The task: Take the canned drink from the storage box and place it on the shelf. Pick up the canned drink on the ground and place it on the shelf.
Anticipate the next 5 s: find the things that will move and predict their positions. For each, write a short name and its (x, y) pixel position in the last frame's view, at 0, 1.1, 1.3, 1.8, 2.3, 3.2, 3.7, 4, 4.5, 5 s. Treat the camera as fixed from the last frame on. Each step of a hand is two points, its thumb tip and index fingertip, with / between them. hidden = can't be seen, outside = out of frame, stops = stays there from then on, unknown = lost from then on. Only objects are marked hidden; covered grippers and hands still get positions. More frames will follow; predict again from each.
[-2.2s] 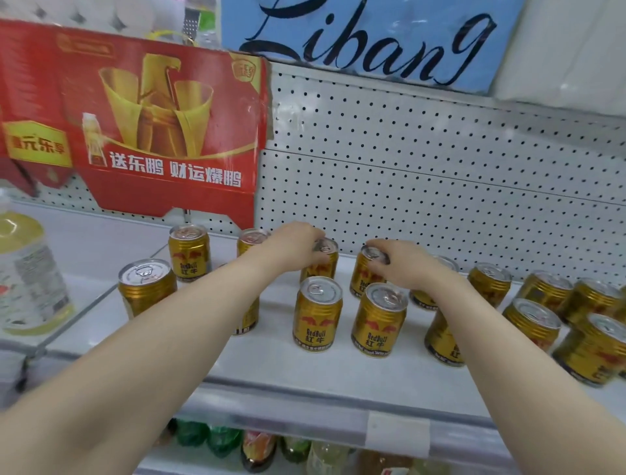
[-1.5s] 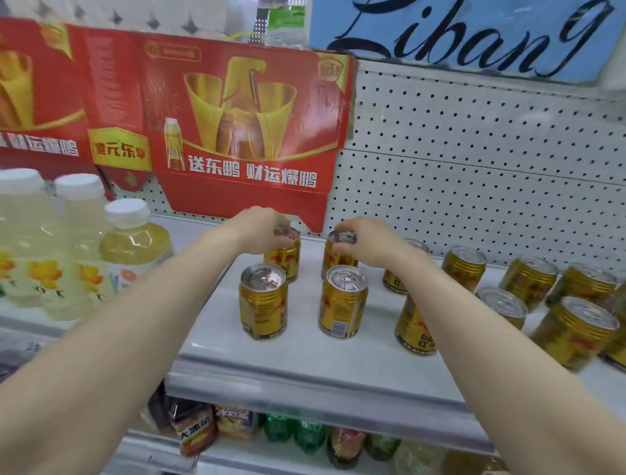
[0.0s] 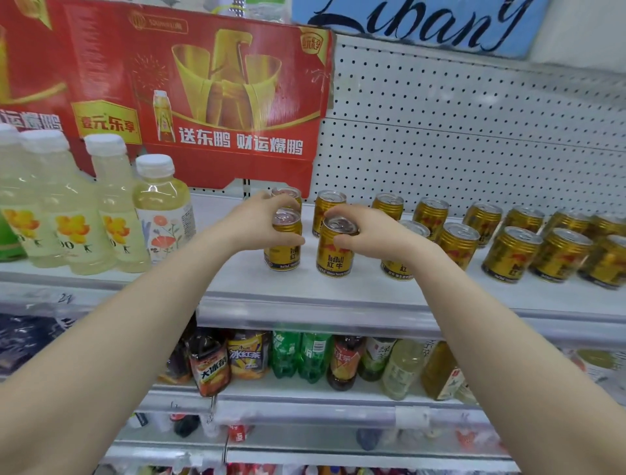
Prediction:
left hand: (302, 236)/(299, 207) (297, 238)/(300, 206) (296, 238)/(298, 201) (298, 320)/(295, 280) outside outside outside outside outside outside
right hand: (332, 235)/(326, 211) (333, 230)/(333, 208) (340, 231)/(340, 204) (368, 317)/(359, 270) outside outside outside outside outside outside

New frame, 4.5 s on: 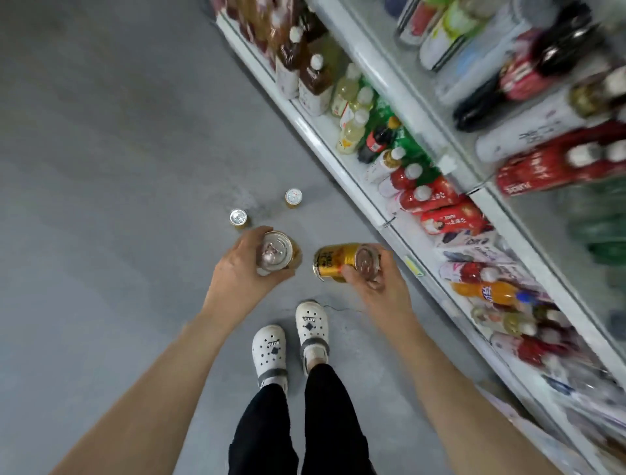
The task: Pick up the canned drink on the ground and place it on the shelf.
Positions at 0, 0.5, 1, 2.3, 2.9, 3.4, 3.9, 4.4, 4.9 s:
gold Red Bull can: (278, 252) outside hidden hidden hidden hidden hidden hidden hidden
gold Red Bull can: (345, 262) outside hidden hidden hidden hidden hidden hidden hidden
left hand: (295, 274)/(273, 235) outside unknown
right hand: (345, 270)/(360, 252) outside unknown

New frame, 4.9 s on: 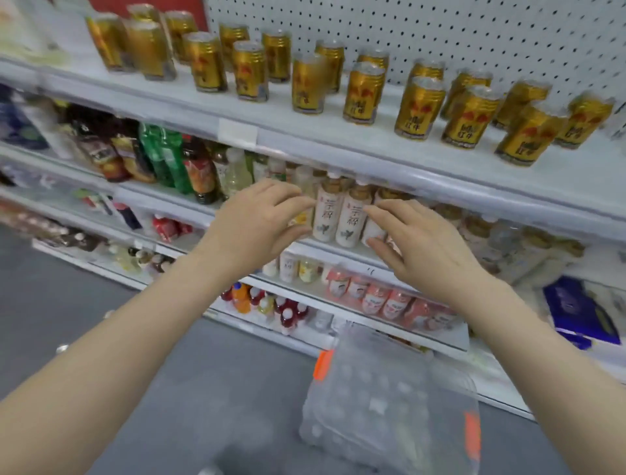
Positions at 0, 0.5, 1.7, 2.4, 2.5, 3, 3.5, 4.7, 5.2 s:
gold Red Bull can: (63, 350) (63, 350) (63, 350) (60, 350) (57, 348) outside outside (302, 259) (518, 148)
gold Red Bull can: hidden (112, 319) (112, 319) (105, 322) (98, 322) (34, 296) outside (409, 290) (616, 215)
left hand: (309, 225)/(306, 202) (24, 331)/(24, 313) (51, 346)/(32, 341) (69, 352)/(55, 350) (66, 350)/(51, 347) (16, 321)/outside outside (319, 273)/(320, 225) (558, 150)/(540, 113)
right hand: (375, 238)/(373, 210) (114, 312)/(115, 290) (88, 315)/(83, 305) (107, 328)/(104, 315) (98, 328)/(98, 315) (32, 305)/(36, 287) outside (397, 287)/(436, 251) (605, 204)/outside

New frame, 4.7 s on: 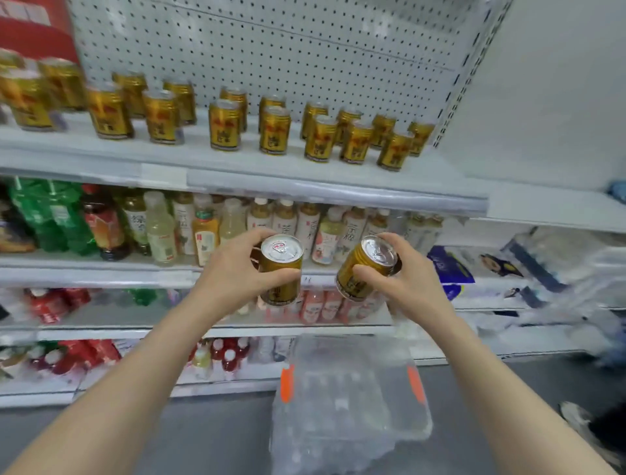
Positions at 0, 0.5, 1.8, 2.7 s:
gold Red Bull can: (281, 269) (398, 160) (435, 159) (435, 155)
gold Red Bull can: (366, 268) (457, 190) (471, 155) (469, 161)
left hand: (301, 274)/(284, 239) (420, 158)/(402, 137) (458, 153)/(434, 137) (418, 141)/(402, 126)
right hand: (357, 269)/(372, 237) (450, 186)/(464, 170) (465, 153)/(462, 138) (435, 147)/(431, 130)

